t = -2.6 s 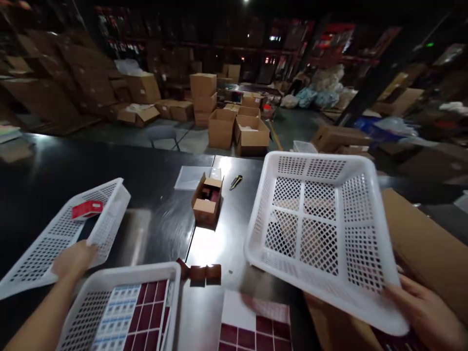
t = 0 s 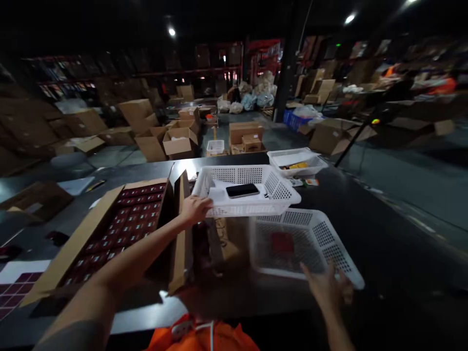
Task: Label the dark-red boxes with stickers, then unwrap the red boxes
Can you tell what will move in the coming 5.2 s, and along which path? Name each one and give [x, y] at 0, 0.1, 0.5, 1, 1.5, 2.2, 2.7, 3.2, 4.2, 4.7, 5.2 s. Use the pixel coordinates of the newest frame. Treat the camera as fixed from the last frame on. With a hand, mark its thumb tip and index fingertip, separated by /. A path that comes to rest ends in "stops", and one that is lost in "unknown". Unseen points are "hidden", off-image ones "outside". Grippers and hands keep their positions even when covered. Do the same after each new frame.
white perforated plastic basket: [301, 246] [299, 242] [293, 255] [303, 234] stops
white basket with phone and papers: [245, 191] [256, 181] stops
cardboard carton of wrapped red boxes: [208, 239] [208, 239] [208, 239] [212, 211] [187, 223] [177, 224] [196, 210] [201, 211] [185, 210] stops
bunch of dark-red boxes: hidden hidden hidden hidden [198, 229] [198, 229] [198, 229] [186, 230] [165, 234] [127, 239] [87, 244]
left hand: [208, 206]/[208, 205] [231, 196]/[228, 194] [257, 200]/[253, 196] [227, 226]/[224, 215] [133, 261]/[143, 248] [181, 262]/[184, 250] [196, 248]/[187, 235] [189, 233]/[179, 227] [161, 233]/[147, 231] unknown
right hand: [302, 259]/[328, 257] [309, 266]/[336, 271] [316, 282]/[340, 282] [313, 242]/[335, 235] [218, 246]/[229, 234] [193, 269]/[198, 247] [245, 245]/[245, 232] [231, 229]/[236, 218] [172, 242]/[168, 222] [190, 239]/[199, 226] [177, 238]/[178, 228]

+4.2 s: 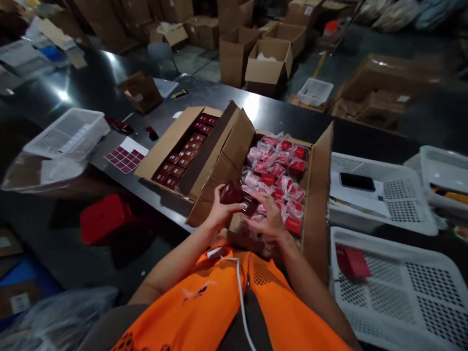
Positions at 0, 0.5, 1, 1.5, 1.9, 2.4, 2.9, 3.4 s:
bunch of dark-red boxes: [238, 198] [199, 177] [170, 161] stops
small red box: hidden hidden [254, 197] [260, 213] [291, 232] [277, 243] [293, 248] [291, 264]
clear plastic bag: hidden hidden [252, 197] [252, 206] [264, 219] [259, 234] [237, 206] [237, 206]
right hand: [245, 214]/[249, 192] [252, 206]/[263, 197] [240, 198]/[243, 188] [249, 234]/[268, 195] [289, 251]/[298, 216] [296, 242]/[292, 233] [299, 251]/[300, 236] [298, 273]/[297, 247]

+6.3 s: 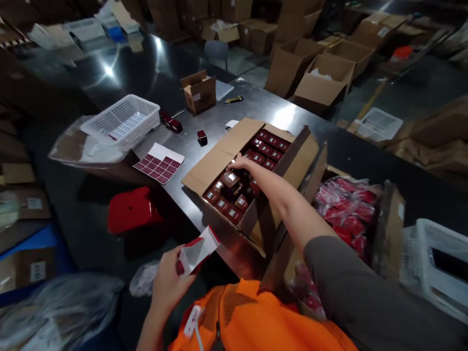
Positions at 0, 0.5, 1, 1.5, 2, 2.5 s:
small red box: [195, 255] [261, 254] [315, 302] outside outside outside
left hand: [194, 266]/[187, 247] [265, 267]/[255, 233] unknown

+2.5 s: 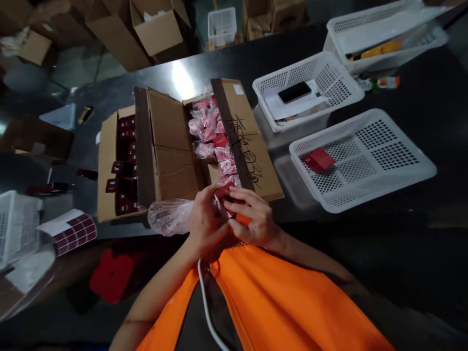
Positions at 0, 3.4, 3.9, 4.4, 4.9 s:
small red box: [227, 200] hidden hidden hidden [353, 157]
sheet of dark-red stickers: [69, 230] [157, 234] [99, 234] [6, 235] [6, 235]
small red box: hidden hidden hidden outside [3, 330]
clear plastic bag: hidden hidden hidden [21, 302] [75, 289]
right hand: [229, 218]/[221, 207] [161, 239]/[161, 237] unknown

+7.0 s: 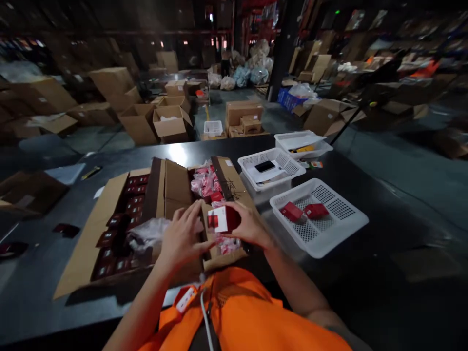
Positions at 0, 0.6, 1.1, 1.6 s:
small red box: [223, 219] [226, 224] [229, 236] [232, 234]
left hand: [209, 232]/[199, 201] [216, 239]/[215, 217] [221, 250]/[225, 228] [227, 247]/[227, 223]
right hand: [222, 233]/[221, 204] [223, 229]/[216, 217] [233, 238]/[222, 226] [246, 229]/[236, 216]

